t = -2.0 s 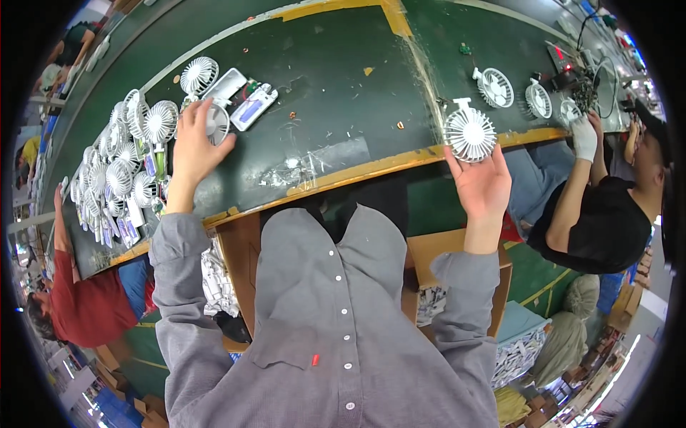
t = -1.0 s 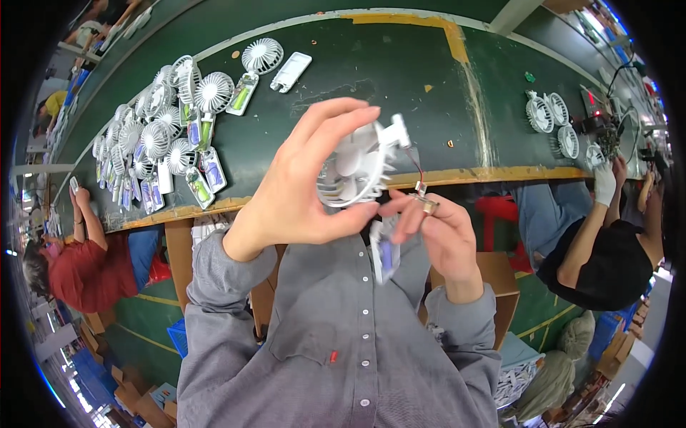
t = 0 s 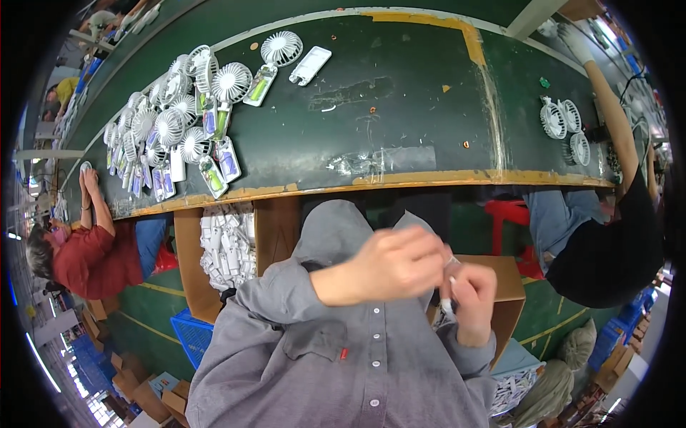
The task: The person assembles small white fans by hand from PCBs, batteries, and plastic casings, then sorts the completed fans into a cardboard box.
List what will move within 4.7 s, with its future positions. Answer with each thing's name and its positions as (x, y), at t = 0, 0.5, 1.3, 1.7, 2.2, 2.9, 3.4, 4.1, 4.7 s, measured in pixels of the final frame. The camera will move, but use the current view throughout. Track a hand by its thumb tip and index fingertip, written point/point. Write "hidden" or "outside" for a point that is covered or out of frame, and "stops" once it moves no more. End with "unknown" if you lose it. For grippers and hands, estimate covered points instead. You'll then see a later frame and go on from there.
small white fan: (450, 214) (445, 222) (476, 179) (512, 156) (547, 127) stops
small white fan: (281, 48) (281, 48) (281, 48) (287, 48) (397, 85) (358, 172) (349, 303) (388, 275) (420, 278)
white plastic handle cover: (310, 65) (310, 65) (310, 65) (313, 66) (428, 119) (438, 204) (439, 287) (448, 280) hidden
handle casing with green battery: (259, 86) (259, 86) (259, 86) (315, 101) (402, 135) (426, 157) (413, 307) (425, 307) (420, 304)
left hand: (431, 250)/(439, 246) (385, 163)/(400, 150) (355, 111)/(347, 78) (300, 90)/(295, 76) (376, 109)/(407, 94) (406, 170)/(398, 149) (409, 303)/(401, 307) (394, 294)/(407, 278) (418, 282)/(425, 276)
right hand: (460, 286)/(458, 301) (465, 296)/(492, 280) (456, 210)/(504, 170) (498, 173)/(532, 157) (431, 132)/(441, 103) (425, 174)/(434, 144) (423, 314)/(418, 298) (436, 309)/(424, 285) (439, 279)/(427, 281)

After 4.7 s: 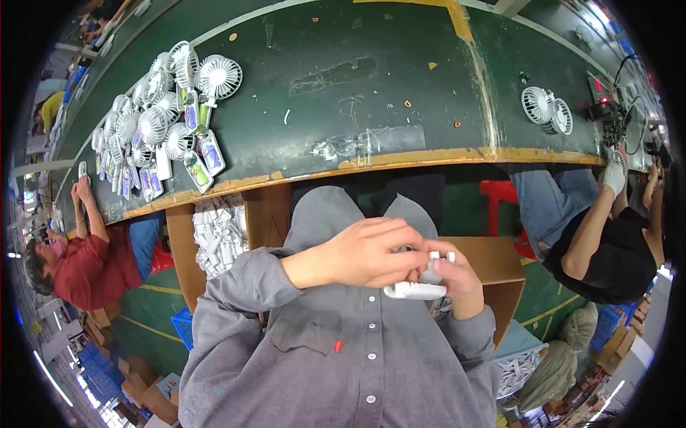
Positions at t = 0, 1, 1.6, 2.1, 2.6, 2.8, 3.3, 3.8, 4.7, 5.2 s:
small white fan: (413, 262) (425, 215) (493, 186) (504, 154) (514, 111) (531, 105) stops
small white fan: (219, 77) (219, 77) (219, 77) (244, 86) (273, 92) (287, 84) (386, 180) (431, 210) (399, 280) (492, 225)
handle casing with purple battery: hidden hidden hidden hidden (321, 128) (321, 100) (395, 227) (434, 259) (471, 308) hidden
left hand: (411, 267)/(418, 260) (363, 142)/(374, 132) (239, 113)/(214, 97) (273, 134)/(276, 117) (317, 96)/(318, 86) (313, 86)/(309, 72) (431, 188)/(433, 168) (410, 233)/(427, 221) (386, 230)/(395, 220) (420, 178)/(431, 164)
right hand: (434, 263)/(421, 265) (453, 270)/(489, 253) (520, 199)/(498, 168) (514, 176)/(509, 155) (512, 130)/(522, 115) (516, 116)/(531, 100) (420, 202)/(416, 198) (427, 234)/(418, 246) (483, 295)/(477, 301) (447, 266)/(476, 219)

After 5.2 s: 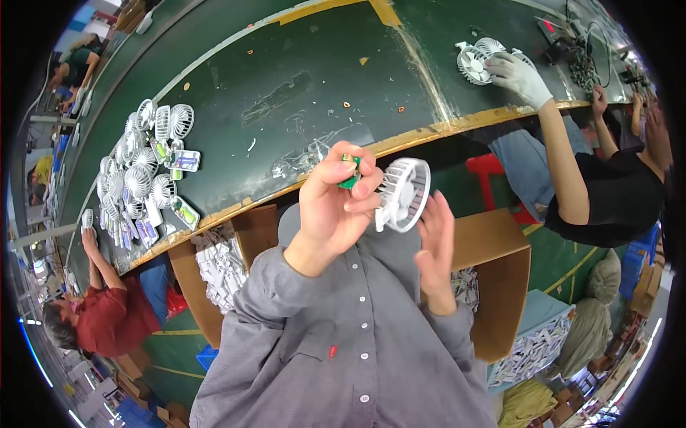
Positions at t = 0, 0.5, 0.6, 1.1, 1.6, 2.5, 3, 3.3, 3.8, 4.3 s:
small white fan: (403, 194) (408, 208) (421, 203) (447, 151) (471, 57) (465, 48) stops
small white fan: (181, 120) (181, 120) (181, 120) (186, 120) (228, 157) (324, 212) (355, 212) (320, 194) (341, 209) (268, 219)
small white fan: (163, 122) (163, 122) (163, 122) (170, 127) (198, 130) (202, 134) stops
handle casing with purple battery: (184, 160) (184, 160) (184, 160) (214, 150) (252, 130) (381, 162) (402, 246) (420, 257) (436, 307) hidden
handle casing with green battery: hidden hidden hidden (184, 163) (197, 162) (226, 161) stops
left hand: (344, 170)/(349, 155) (338, 129)/(304, 79) (269, 115)/(234, 85) (237, 157)/(225, 138) (238, 152)/(240, 134) (359, 155)/(368, 145) (381, 235)/(399, 187) (382, 230)/(403, 210) (339, 199)/(342, 187) (263, 176)/(267, 158)
right hand: (416, 250)/(442, 196) (449, 183)/(388, 173) (458, 178)/(397, 169) (476, 138)/(444, 123) (458, 61)/(475, 43) (395, 165)/(372, 159) (431, 209)/(392, 231) (410, 228)/(402, 245) (428, 264)/(435, 288) (451, 258)/(476, 233)

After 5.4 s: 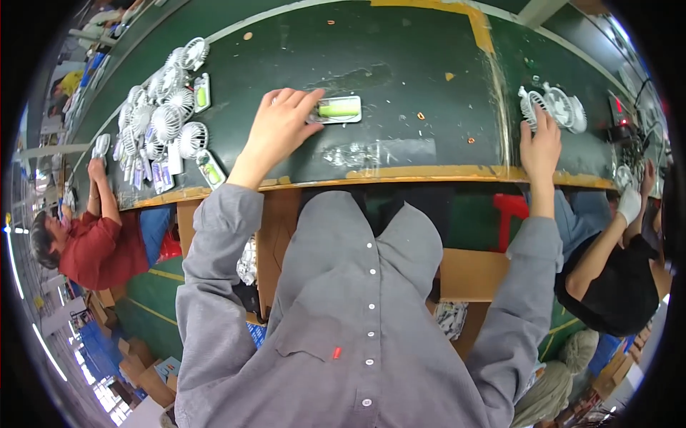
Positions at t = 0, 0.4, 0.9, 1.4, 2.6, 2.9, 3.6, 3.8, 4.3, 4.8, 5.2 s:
small white fan: (534, 109) (553, 107) stops
small white fan: (281, 110) (312, 161) (364, 287) (351, 278) (416, 242) (406, 239) (384, 231) (378, 248) (365, 285) (370, 287) (444, 276)
handle casing with green battery: (337, 109) (364, 130) (419, 262) (466, 288) (464, 330) (448, 332) (438, 328) (435, 336) (438, 372) (464, 335) hidden
left hand: (319, 125)/(322, 98) (347, 153)/(340, 130) (404, 276)/(416, 275) (377, 285)/(406, 284) (423, 300)/(426, 282) (415, 294)/(418, 278) (406, 296)/(402, 277) (407, 308)/(398, 300) (413, 343)/(401, 335) (360, 196)/(365, 216) (405, 146)/(439, 163)
right hand: (529, 124)/(542, 107) (415, 150)/(422, 116) (430, 228)/(441, 236) (446, 259)/(447, 272) (439, 302)/(424, 301) (424, 301)/(416, 310) (413, 288)/(411, 299) (413, 308)/(416, 317) (423, 346)/(425, 352) (478, 330)/(479, 329) (421, 259)/(462, 240)

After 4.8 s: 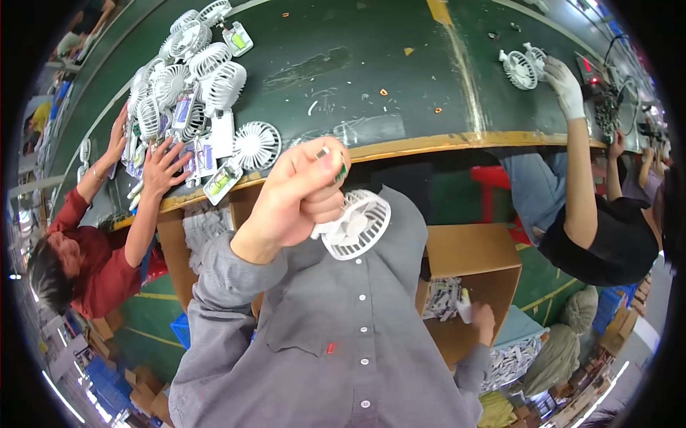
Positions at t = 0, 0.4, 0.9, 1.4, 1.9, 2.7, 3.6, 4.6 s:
small white fan: (356, 225) (426, 207) (488, 111) (518, 86) stops
small white fan: (256, 146) (256, 146) (256, 146) (256, 146) (273, 150) (306, 125) (458, 173) (389, 135)
white fan with white handle: hidden (264, 100) (264, 100) (264, 100) (264, 100) (296, 83) (306, 85) (306, 85)
left hand: (336, 153)/(343, 172) (369, 102)/(400, 111) (450, 332)/(470, 309) (403, 389)/(453, 382) (373, 406)/(443, 412) (296, 156)/(284, 120) (406, 229)/(403, 197) (405, 221)/(446, 177)
right hand: (477, 298)/(478, 297) (405, 219)/(440, 192) (481, 114)/(485, 105) (371, 123)/(376, 81) (270, 174)/(264, 134) (315, 145)/(318, 116) (450, 159)/(465, 143) (433, 191)/(428, 182)

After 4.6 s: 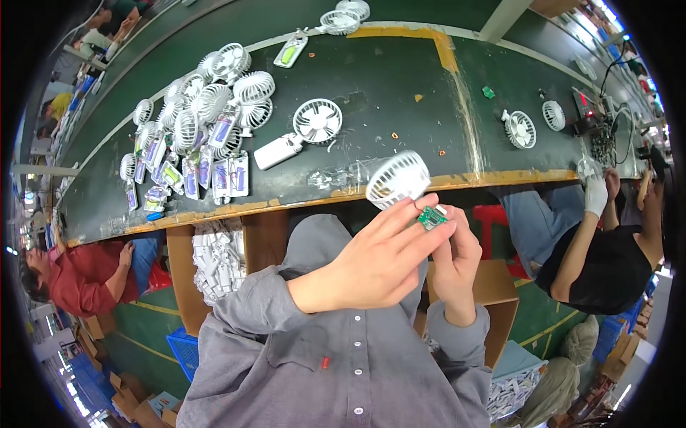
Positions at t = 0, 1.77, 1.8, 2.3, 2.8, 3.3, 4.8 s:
small white fan: (398, 180) (488, 148) (491, 145) (541, 121) stops
white fan head: (353, 11) (353, 11) (353, 11) outside (545, 64) (543, 173) hidden
white fan with green battery: (340, 21) (340, 21) (340, 21) (340, 21) (340, 21) (340, 21) (373, 26)
left hand: (407, 262)/(448, 223) (430, 25)/(411, 6) (425, 24)/(404, 3) (433, 0)/outside (506, 108)/(506, 53) (502, 190)/(542, 153) (355, 20)/(354, 14)
right hand: (435, 234)/(431, 225) (477, 162)/(512, 139) (481, 160)/(515, 138) (526, 126)/(552, 121) (555, 143)/(541, 114) (533, 191)/(538, 174) (484, 212)/(497, 206)

